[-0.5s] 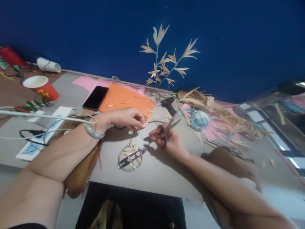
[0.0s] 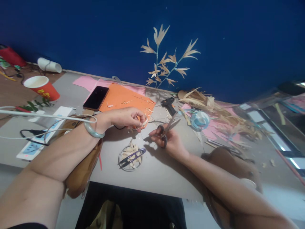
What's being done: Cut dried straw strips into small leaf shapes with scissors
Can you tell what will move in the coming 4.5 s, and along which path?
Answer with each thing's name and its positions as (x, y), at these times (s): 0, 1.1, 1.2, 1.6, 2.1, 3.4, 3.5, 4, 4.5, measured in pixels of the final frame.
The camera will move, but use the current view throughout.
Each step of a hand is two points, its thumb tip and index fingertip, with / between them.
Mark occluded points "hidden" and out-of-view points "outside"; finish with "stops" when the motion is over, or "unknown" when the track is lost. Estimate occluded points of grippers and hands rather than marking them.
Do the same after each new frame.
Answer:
black-handled scissors: (167, 129) (154, 148) (152, 149) (152, 155) (154, 154) (160, 128) (159, 128) (160, 125) (163, 127)
left hand: (141, 127)/(142, 127) (127, 145)/(125, 147) (126, 147)/(124, 149) (127, 151)/(125, 153) (126, 149)/(124, 152) (131, 130)/(131, 131) (132, 130)/(132, 131) (137, 129)/(136, 130) (144, 130)/(144, 130)
right hand: (152, 137)/(157, 133) (145, 152)/(150, 145) (145, 154)/(150, 147) (146, 153)/(150, 150) (145, 152)/(149, 150) (160, 136)/(164, 132) (158, 136)/(163, 133) (159, 132)/(163, 128) (157, 130)/(162, 129)

